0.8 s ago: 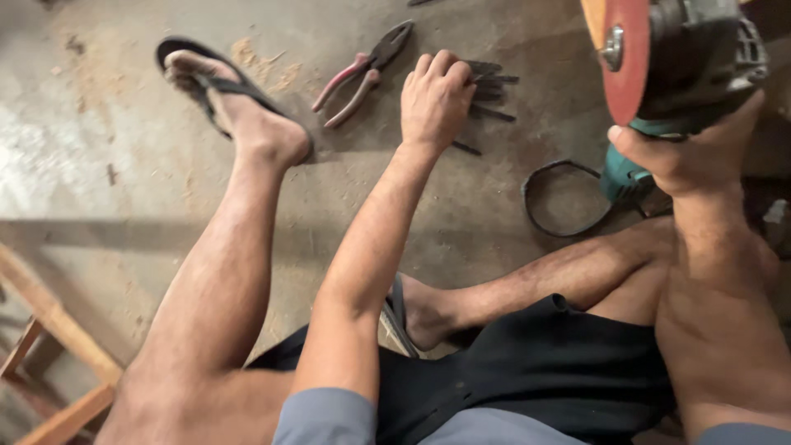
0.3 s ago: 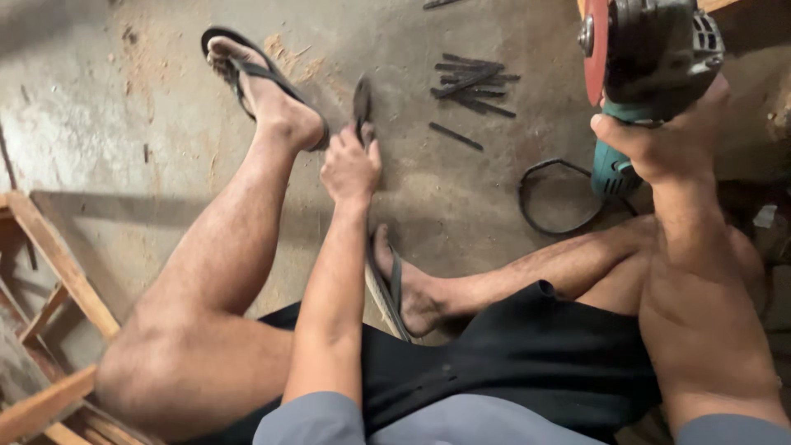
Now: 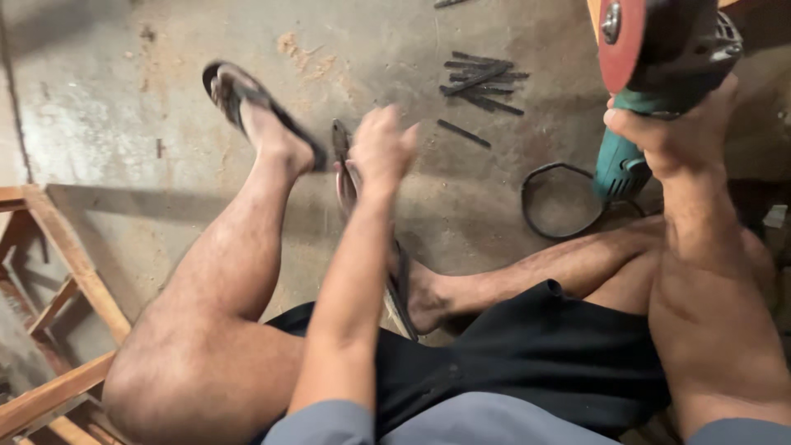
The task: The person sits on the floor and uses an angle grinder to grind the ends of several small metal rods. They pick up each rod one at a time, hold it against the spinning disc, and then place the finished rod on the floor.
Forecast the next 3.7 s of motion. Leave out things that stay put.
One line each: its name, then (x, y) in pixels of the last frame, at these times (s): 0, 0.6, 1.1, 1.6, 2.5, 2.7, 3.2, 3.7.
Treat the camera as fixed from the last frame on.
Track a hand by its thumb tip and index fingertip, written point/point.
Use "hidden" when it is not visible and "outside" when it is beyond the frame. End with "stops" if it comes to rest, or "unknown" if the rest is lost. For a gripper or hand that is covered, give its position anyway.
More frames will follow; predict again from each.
teal angle grinder with red disc: (655, 87) (637, 71) (617, 65) (602, 68) (571, 105) (574, 112) (595, 117) (578, 122)
small dark metal rod: hidden hidden hidden hidden (428, 146) (437, 139) (450, 118) (463, 95)
left hand: (416, 129)/(392, 112) (551, 188)/(547, 131) (555, 194)/(542, 140) (453, 78)/(433, 62) (425, 151)/(420, 143) (433, 148)/(427, 134) (448, 125)/(445, 109) (459, 97)/(451, 86)
right hand: (612, 110)/(624, 86) (623, 94)/(609, 61) (605, 87)/(582, 71) (590, 96)/(581, 57) (554, 144)/(543, 90) (558, 149)/(547, 109) (579, 153)/(572, 104) (565, 153)/(561, 121)

